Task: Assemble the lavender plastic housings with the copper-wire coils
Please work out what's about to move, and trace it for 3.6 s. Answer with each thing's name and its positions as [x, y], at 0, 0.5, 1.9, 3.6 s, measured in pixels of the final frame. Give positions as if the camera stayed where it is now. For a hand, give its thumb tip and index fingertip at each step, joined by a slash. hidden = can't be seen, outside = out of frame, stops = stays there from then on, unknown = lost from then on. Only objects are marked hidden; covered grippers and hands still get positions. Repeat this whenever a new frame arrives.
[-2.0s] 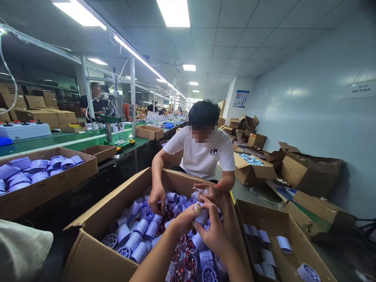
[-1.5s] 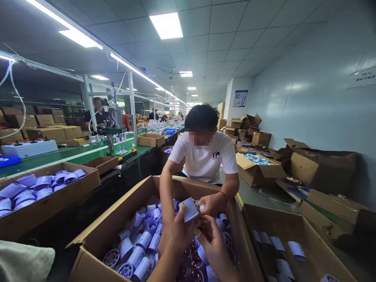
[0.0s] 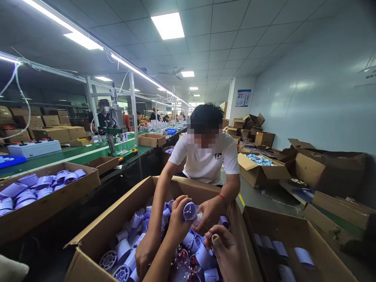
lavender plastic housing: [190, 211] [193, 219] [206, 229] [205, 233]
left hand: [194, 217]/[192, 202] [193, 224]/[200, 210] [204, 234]/[212, 222] [204, 242]/[211, 230]
right hand: [214, 235]/[210, 234] [210, 230]/[208, 231] stops

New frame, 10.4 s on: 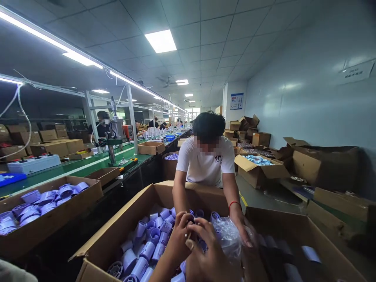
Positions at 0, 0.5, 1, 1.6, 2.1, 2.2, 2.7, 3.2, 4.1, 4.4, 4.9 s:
lavender plastic housing: [195, 233] [196, 232] [193, 243] [186, 247] [183, 242] [183, 242] [188, 232] [187, 238] [195, 240] [194, 246] [194, 249]
copper-wire coil: hidden hidden [213, 233] [208, 239] [206, 243] [206, 241] [211, 241] [198, 246] [196, 244] [196, 246] [196, 250]
left hand: [192, 232]/[200, 227] [192, 244]/[200, 245] [198, 255]/[199, 242] [186, 250]/[196, 220] [181, 240]/[194, 218] [181, 243]/[193, 219] [189, 243]/[191, 221] [186, 249]/[193, 226] [192, 256]/[200, 231] [195, 259]/[201, 236] [195, 262]/[201, 238]
right hand: [189, 237]/[186, 229] [204, 238]/[193, 232] [215, 225]/[213, 223] [208, 231]/[205, 231] [207, 242]/[205, 237] [208, 242]/[206, 236] [216, 239]/[212, 233] [199, 250]/[196, 244] [196, 243]/[195, 239] [196, 243]/[194, 241] [198, 246]/[195, 246]

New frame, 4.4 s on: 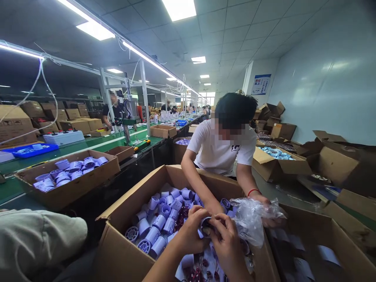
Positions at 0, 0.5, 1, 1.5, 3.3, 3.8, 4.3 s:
lavender plastic housing: [205, 226] [205, 230] [206, 235] [202, 232] [343, 266] outside outside
left hand: [204, 238]/[212, 219] [204, 240]/[212, 221] [203, 248]/[211, 230] [202, 245]/[204, 232] unknown
right hand: [207, 225]/[204, 222] [208, 227]/[205, 227] [213, 234]/[209, 224] [210, 237]/[202, 223] [331, 257]/[341, 264] [213, 235]/[215, 232] [219, 241]/[222, 250]

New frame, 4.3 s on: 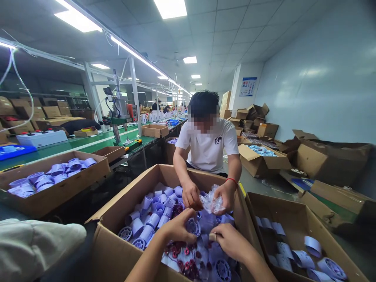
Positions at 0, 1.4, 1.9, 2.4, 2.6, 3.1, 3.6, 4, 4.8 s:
lavender plastic housing: [192, 228] [196, 243] [190, 234] [191, 239] [190, 238] [190, 236] [190, 217] [184, 208] [200, 229]
copper-wire coil: hidden [203, 219] hidden hidden hidden hidden [210, 222] [215, 228] [217, 218]
left hand: [192, 240]/[196, 222] [207, 244]/[207, 243] [196, 219]/[200, 222] [196, 224]/[207, 224] [197, 227]/[205, 222] [198, 244]/[204, 216] [196, 231]/[195, 203] [194, 220]/[188, 200] [205, 255]/[201, 223]
right hand: [211, 233]/[214, 241] [204, 210]/[199, 207] [200, 228]/[193, 219] [202, 224]/[192, 218] [202, 223]/[190, 218] [202, 222]/[192, 214] [214, 221]/[210, 216] [220, 229]/[217, 224] [233, 221]/[224, 216]

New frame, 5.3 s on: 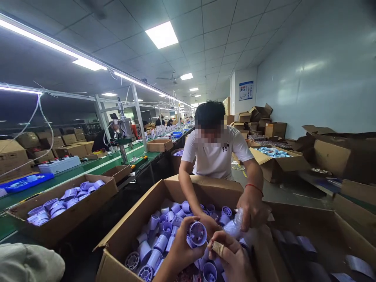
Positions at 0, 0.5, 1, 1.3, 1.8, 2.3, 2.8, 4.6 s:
lavender plastic housing: [197, 234] [199, 235] [197, 229] [200, 232] [206, 237] [205, 240] [209, 255] hidden
copper-wire coil: [211, 249] [209, 249] [209, 246] [209, 241] [209, 243] [207, 244] hidden hidden
left hand: [204, 245]/[198, 221] [205, 249]/[201, 223] [200, 241]/[196, 218] [201, 246]/[199, 225] [207, 253]/[206, 232] [210, 257]/[207, 231] [205, 270]/[218, 246] unknown
right hand: [214, 243]/[212, 243] [212, 248]/[210, 249] [209, 244]/[210, 247] [211, 240]/[209, 239] [209, 243]/[205, 236] [208, 243]/[204, 240] [216, 253]/[208, 238] [216, 255]/[219, 247]

